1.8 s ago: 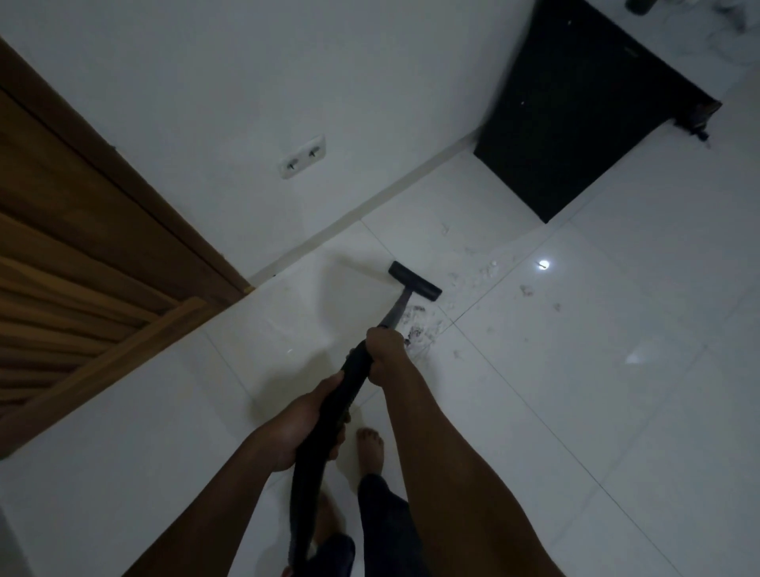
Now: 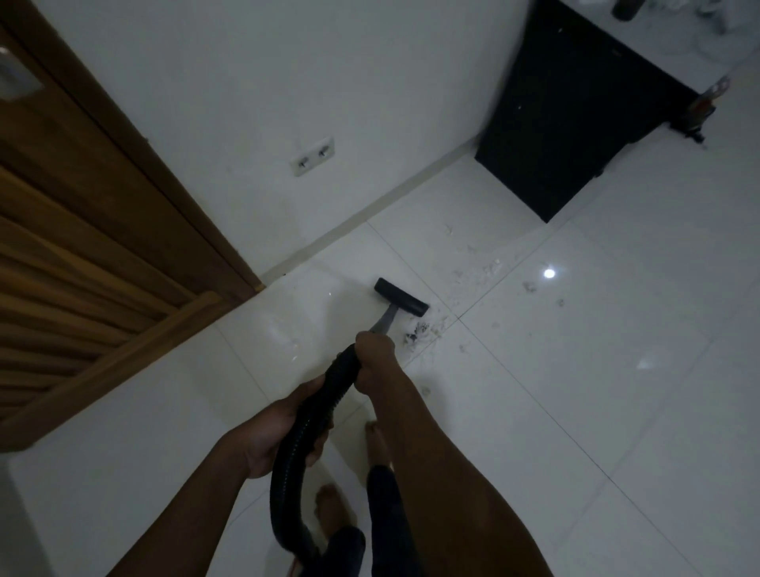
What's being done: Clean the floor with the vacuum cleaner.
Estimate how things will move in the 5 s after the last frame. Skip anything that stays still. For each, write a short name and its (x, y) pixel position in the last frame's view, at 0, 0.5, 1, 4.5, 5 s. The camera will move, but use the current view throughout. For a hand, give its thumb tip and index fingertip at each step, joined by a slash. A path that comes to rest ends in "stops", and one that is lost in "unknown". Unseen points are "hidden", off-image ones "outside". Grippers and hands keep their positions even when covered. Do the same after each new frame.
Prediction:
black vacuum cleaner wand with hose: (343, 371) (341, 374) (344, 361) (358, 576) outside
left hand: (334, 379)/(337, 423) (333, 377)/(334, 428) (334, 361)/(337, 410) outside outside
right hand: (356, 338)/(353, 333) (351, 342)/(348, 342) (357, 330)/(368, 338) unknown

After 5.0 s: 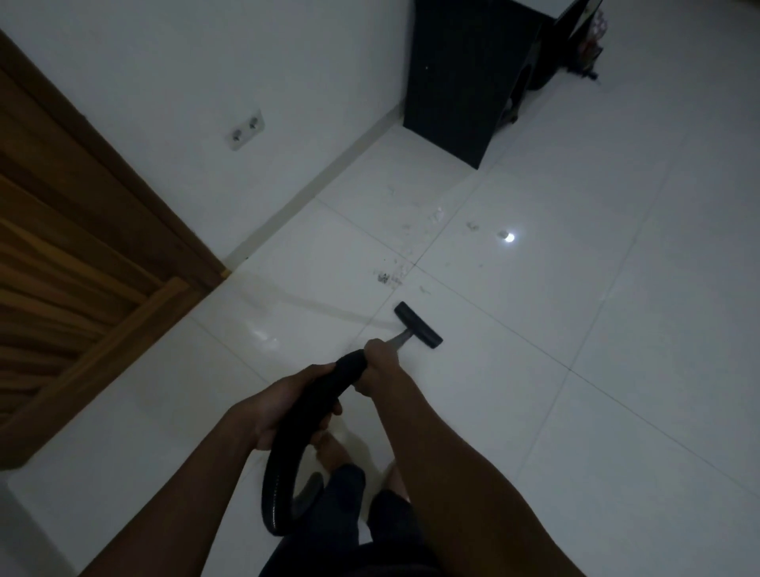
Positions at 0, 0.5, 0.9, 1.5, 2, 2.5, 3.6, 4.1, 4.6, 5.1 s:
black vacuum cleaner wand with hose: (349, 368) (397, 362) (429, 361) (437, 344) (435, 290) (442, 256) (521, 201) (513, 194) (488, 189) (496, 189)
left hand: (338, 370)/(340, 414) (390, 369)/(397, 407) (429, 374)/(431, 419) (439, 350)/(437, 399) (432, 284)/(429, 328) (439, 253)/(435, 290) (518, 197)/(517, 227) (517, 191)/(513, 224) (488, 185)/(497, 209) (497, 180)/(504, 203)

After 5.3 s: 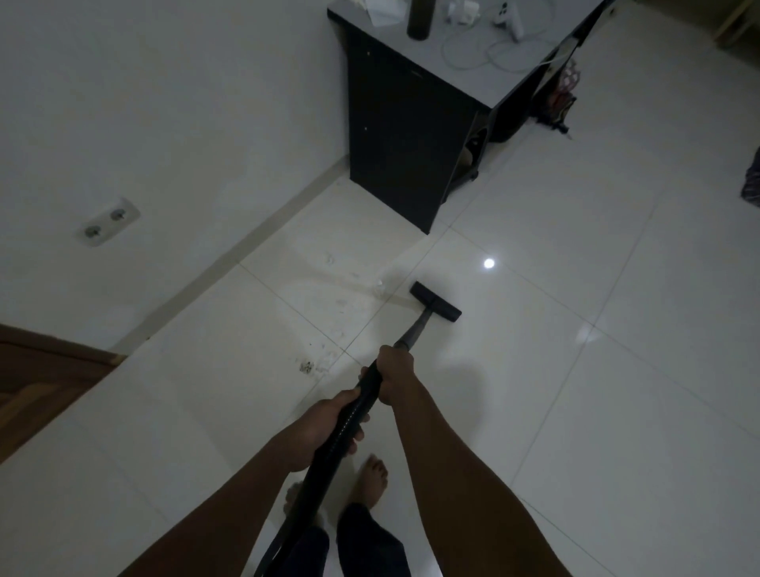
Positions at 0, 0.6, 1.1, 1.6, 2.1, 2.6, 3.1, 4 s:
black vacuum cleaner wand with hose: (369, 385) (372, 374) (374, 356) (368, 367) (298, 457) outside outside outside
left hand: (361, 388)/(369, 421) (368, 375)/(382, 402) (370, 351)/(384, 375) (359, 349)/(375, 392) (287, 471)/(282, 503) outside outside outside
right hand: (380, 360)/(381, 354) (376, 344)/(379, 340) (372, 327)/(371, 326) (380, 335)/(386, 323) (323, 420)/(316, 412) (217, 560)/(212, 563) outside outside

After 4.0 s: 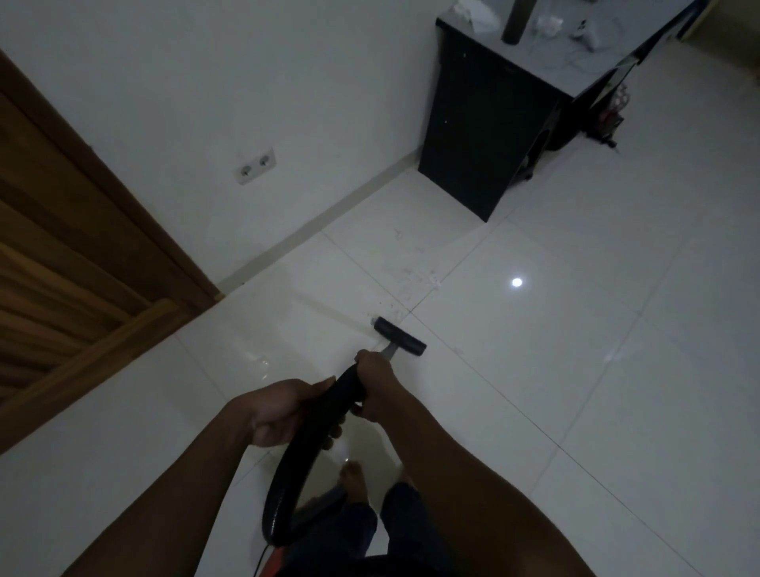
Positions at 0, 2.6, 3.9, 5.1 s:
black vacuum cleaner wand with hose: (348, 388) (385, 358) (405, 292) (444, 247)
left hand: (336, 381)/(347, 414) (362, 354)/(373, 378) (400, 285)/(403, 315) (439, 246)/(446, 265)
right hand: (354, 361)/(350, 369) (388, 343)/(417, 337) (407, 273)/(403, 275) (445, 228)/(444, 231)

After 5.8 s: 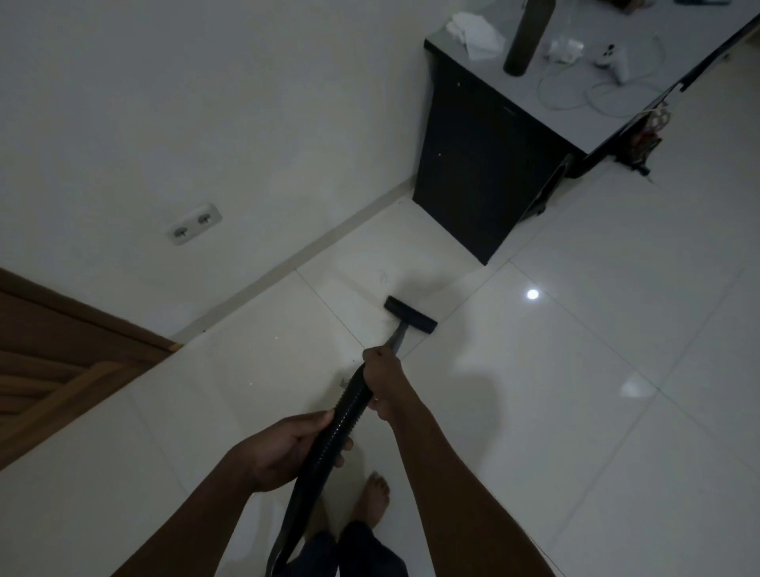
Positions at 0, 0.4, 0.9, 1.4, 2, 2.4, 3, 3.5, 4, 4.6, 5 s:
black vacuum cleaner wand with hose: (355, 396) (330, 379) (336, 344) (369, 311) (388, 285) (332, 322) (304, 310) (300, 296) (304, 302) (344, 275) (355, 286)
left hand: (338, 414)/(354, 427) (307, 384)/(321, 406) (317, 347)/(331, 369) (353, 312)/(364, 330) (378, 285)/(386, 306) (324, 329)/(330, 351) (293, 310)/(308, 339) (289, 295)/(301, 325) (294, 298)/(308, 332) (331, 276)/(346, 296) (348, 284)/(357, 317)
right hand: (366, 357)/(363, 356) (345, 349)/(341, 352) (348, 312)/(347, 317) (388, 282)/(385, 284) (399, 260)/(396, 263) (343, 289)/(340, 295) (311, 275)/(309, 283) (307, 265)/(306, 270) (311, 275)/(308, 278) (347, 248)/(344, 249) (359, 263)/(355, 267)

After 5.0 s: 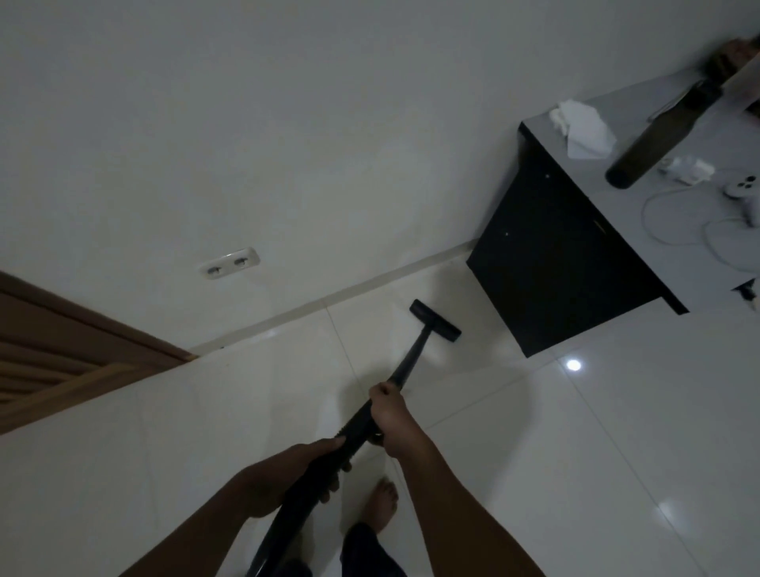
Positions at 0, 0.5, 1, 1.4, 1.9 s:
black vacuum cleaner wand with hose: (360, 426) (300, 439) (275, 462) (136, 561) outside
left hand: (348, 439)/(350, 474) (286, 453)/(302, 495) (254, 473)/(266, 514) outside outside
right hand: (373, 390)/(369, 389) (311, 403)/(308, 402) (294, 422)/(292, 417) (177, 512)/(188, 498) (177, 547)/(176, 547)

